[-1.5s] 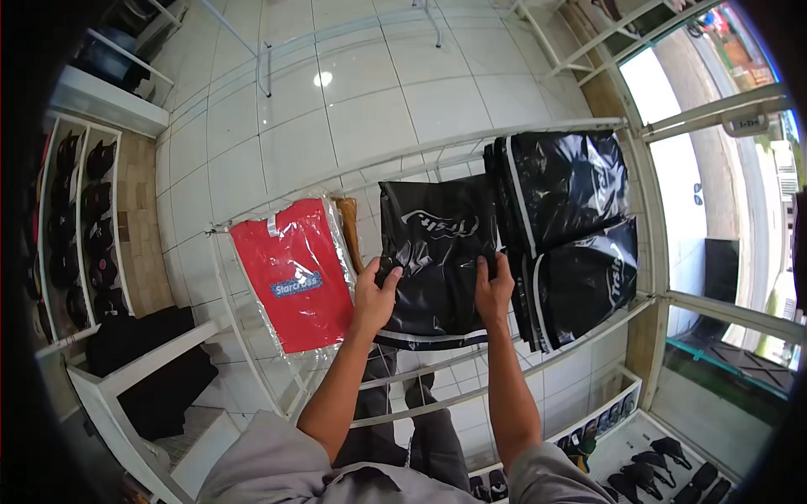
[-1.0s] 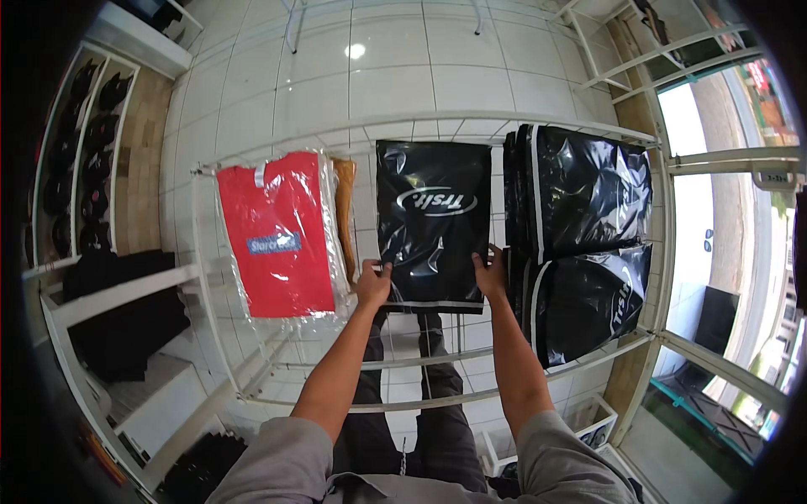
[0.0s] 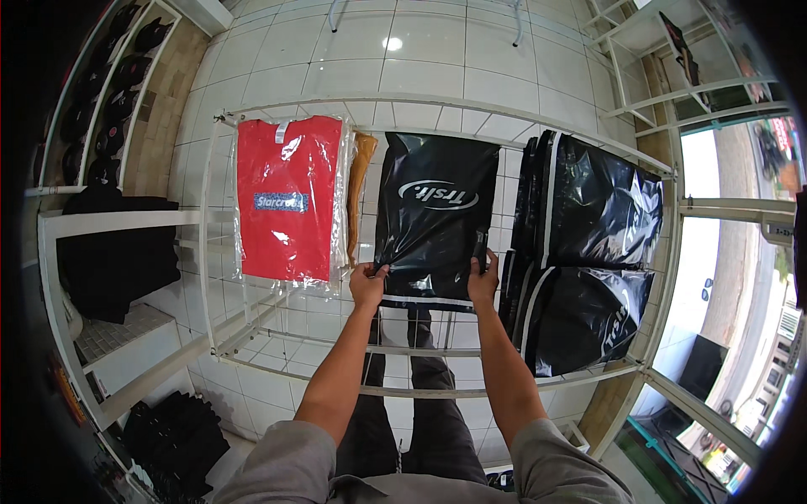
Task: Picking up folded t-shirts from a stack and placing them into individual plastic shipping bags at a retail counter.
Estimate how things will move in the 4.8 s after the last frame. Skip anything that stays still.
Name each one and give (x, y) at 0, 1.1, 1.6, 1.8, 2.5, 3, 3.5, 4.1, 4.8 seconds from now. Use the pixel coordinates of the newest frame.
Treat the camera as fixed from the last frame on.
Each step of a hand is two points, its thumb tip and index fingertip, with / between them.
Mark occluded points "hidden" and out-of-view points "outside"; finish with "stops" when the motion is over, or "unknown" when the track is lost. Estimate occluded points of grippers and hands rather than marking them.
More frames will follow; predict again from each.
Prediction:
black plastic shipping bag with white logo: (435, 218) (429, 227) (412, 237) (412, 237) (412, 237) hidden hidden hidden hidden
left hand: (386, 268)/(376, 267) (379, 316)/(363, 306) (230, 416)/(226, 404) (186, 460)/(183, 451) (161, 461)/(161, 455) (113, 433)/(113, 429) (98, 418)/(99, 416) unknown
right hand: (470, 259)/(486, 249) (461, 314)/(475, 295) (270, 408)/(264, 391) (195, 445)/(189, 430) (130, 433)/(128, 426) (85, 396)/(84, 394) (76, 390)/(76, 388) unknown

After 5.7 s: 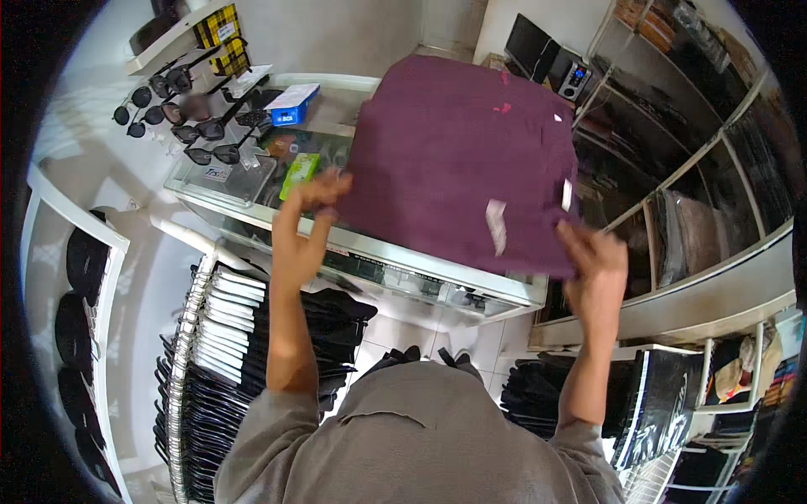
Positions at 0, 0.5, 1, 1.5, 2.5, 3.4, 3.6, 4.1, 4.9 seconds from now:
folded maroon t-shirt: (456, 202) (453, 226) (448, 228) (449, 231) outside outside stops
black plastic shipping bag with white logo: (661, 406) (661, 406) (661, 406) (661, 406) (661, 406) (661, 406) (661, 406) (661, 406) (657, 428)
left hand: (326, 208)/(332, 195) (339, 219)/(336, 214) (363, 236)/(349, 220) (363, 255)/(345, 252) (597, 480)/(608, 474) outside outside (623, 447)/(629, 438) (631, 479)/(634, 475)
right hand: (576, 266)/(565, 225) (554, 258)/(557, 250) (509, 307)/(512, 307) (524, 240)/(560, 232) outside outside outside (613, 495)/(614, 495) (644, 461)/(632, 461)

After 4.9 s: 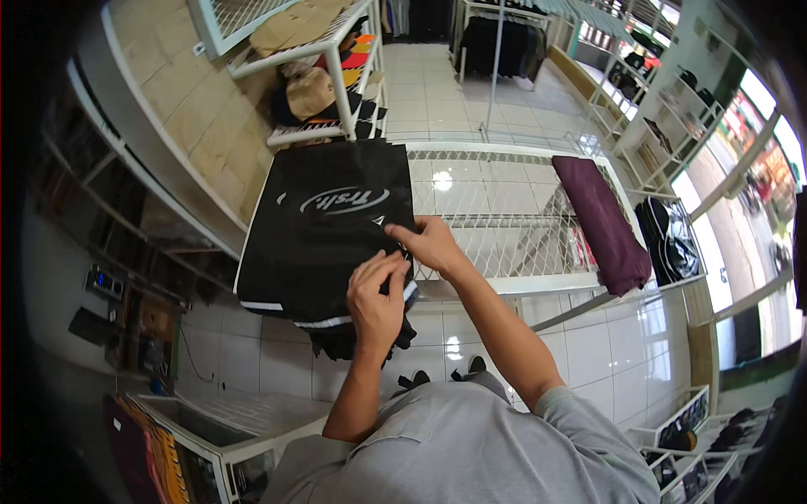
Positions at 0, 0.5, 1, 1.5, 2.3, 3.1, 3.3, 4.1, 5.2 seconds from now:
folded maroon t-shirt: (603, 222) (603, 222) (603, 222) (598, 220) (590, 226) (601, 258) (604, 261) (628, 274) (619, 317)
black plastic shipping bag with white logo: (343, 227) (480, 221) (494, 222) (503, 221) (501, 225) (501, 225) (501, 225) (504, 222) (499, 218)
left hand: (402, 266)/(398, 260) (446, 283)/(440, 263) (493, 316)/(485, 277) (502, 308)/(493, 271) (604, 269)/(587, 256) (586, 296)/(584, 298) (597, 298)/(596, 307) (497, 295)/(495, 272) (516, 286)/(510, 265)
right hand: (391, 230)/(398, 240) (541, 214)/(536, 217) (567, 276)/(589, 257) (617, 240)/(639, 235) (605, 239)/(616, 240) (617, 262)/(611, 263) (621, 265)/(606, 266) (630, 309)/(637, 278) (629, 364)/(633, 332)

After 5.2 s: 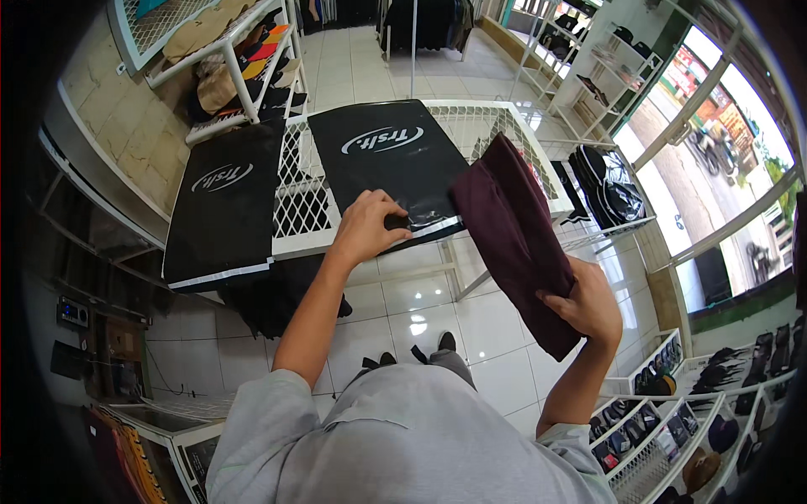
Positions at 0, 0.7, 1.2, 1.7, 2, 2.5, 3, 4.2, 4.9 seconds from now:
folded maroon t-shirt: (517, 244) (505, 241) (455, 265) (454, 225) (445, 209) (461, 203) (450, 221) (435, 206) (432, 224)
black plastic shipping bag with white logo: (388, 170) (386, 168) (387, 158) (387, 152) (384, 150) (388, 159) (389, 161) (377, 159) (387, 164)
left hand: (408, 232)/(401, 213) (397, 220)/(394, 209) (383, 181)/(384, 184) (415, 191)/(412, 185) (413, 184)/(409, 180) (384, 237)/(366, 239) (388, 243)/(390, 246) (382, 241)/(381, 247) (388, 253)/(384, 268)
right hand: (545, 298)/(544, 261) (538, 305)/(536, 269) (504, 321)/(497, 287) (472, 245)/(463, 215) (461, 199)/(475, 169) (441, 232)/(452, 213) (442, 271)/(428, 236) (409, 219)/(395, 207) (434, 218)/(426, 209)

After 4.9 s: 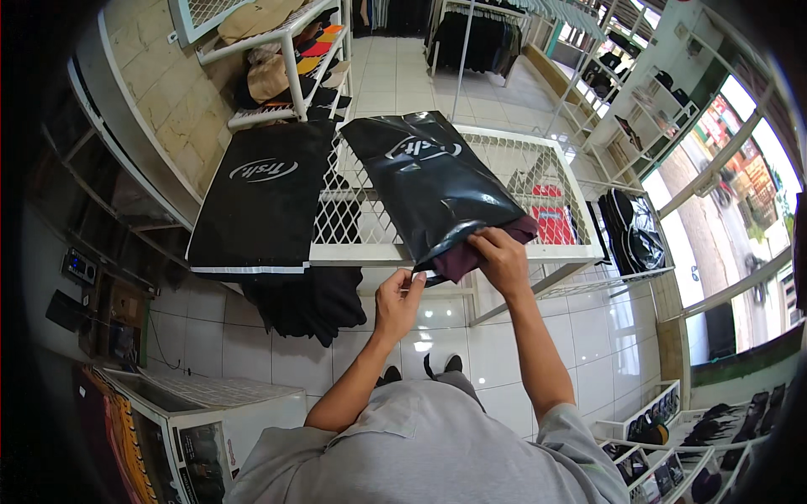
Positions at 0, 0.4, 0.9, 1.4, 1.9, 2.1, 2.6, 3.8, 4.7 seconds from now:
folded maroon t-shirt: (469, 253) (459, 247) (445, 241) (432, 232) hidden hidden hidden hidden hidden
black plastic shipping bag with white logo: (431, 186) (429, 189) (427, 186) (430, 178) (446, 214) (446, 216) (424, 217) (436, 215) (434, 226)
left hand: (422, 275)/(415, 289) (416, 273)/(407, 275) (386, 256)/(373, 247) (370, 221)/(362, 232) (389, 289)/(372, 271) (442, 194)/(433, 172) (420, 157)/(397, 136) (380, 295)/(363, 298) (373, 270)/(376, 279)
right hand: (472, 247)/(466, 237) (495, 240)/(497, 231) (508, 226)/(514, 228) (493, 210)/(499, 216) (529, 254)/(533, 258) (490, 202)/(495, 197) (442, 182)/(456, 163) (518, 263)/(529, 262) (503, 257)/(494, 271)

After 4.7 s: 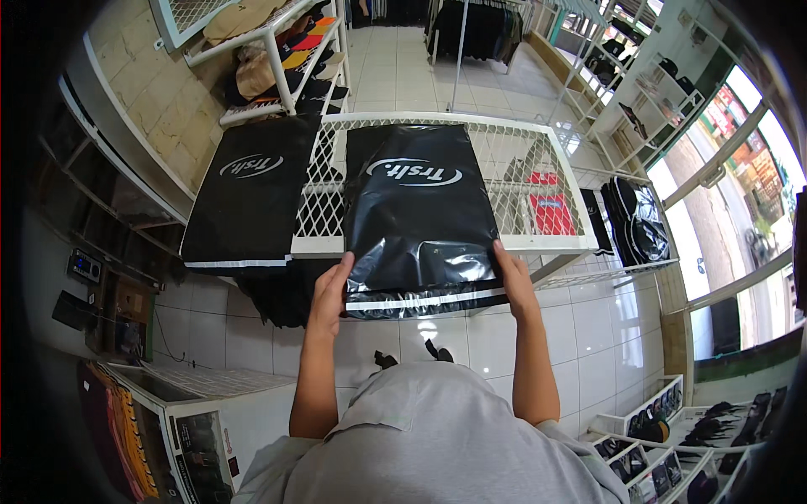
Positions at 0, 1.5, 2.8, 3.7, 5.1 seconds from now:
black plastic shipping bag with white logo: (420, 217) (648, 315) (640, 227) (586, 219) (616, 212)
left hand: (358, 261)/(361, 270) (601, 296)/(597, 284) (613, 235)/(607, 233) (557, 245)/(548, 244) (590, 272)/(584, 271)
right hand: (493, 249)/(484, 263) (644, 330)/(646, 316) (640, 246)/(637, 244) (594, 246)/(594, 247) (600, 251)/(596, 241)

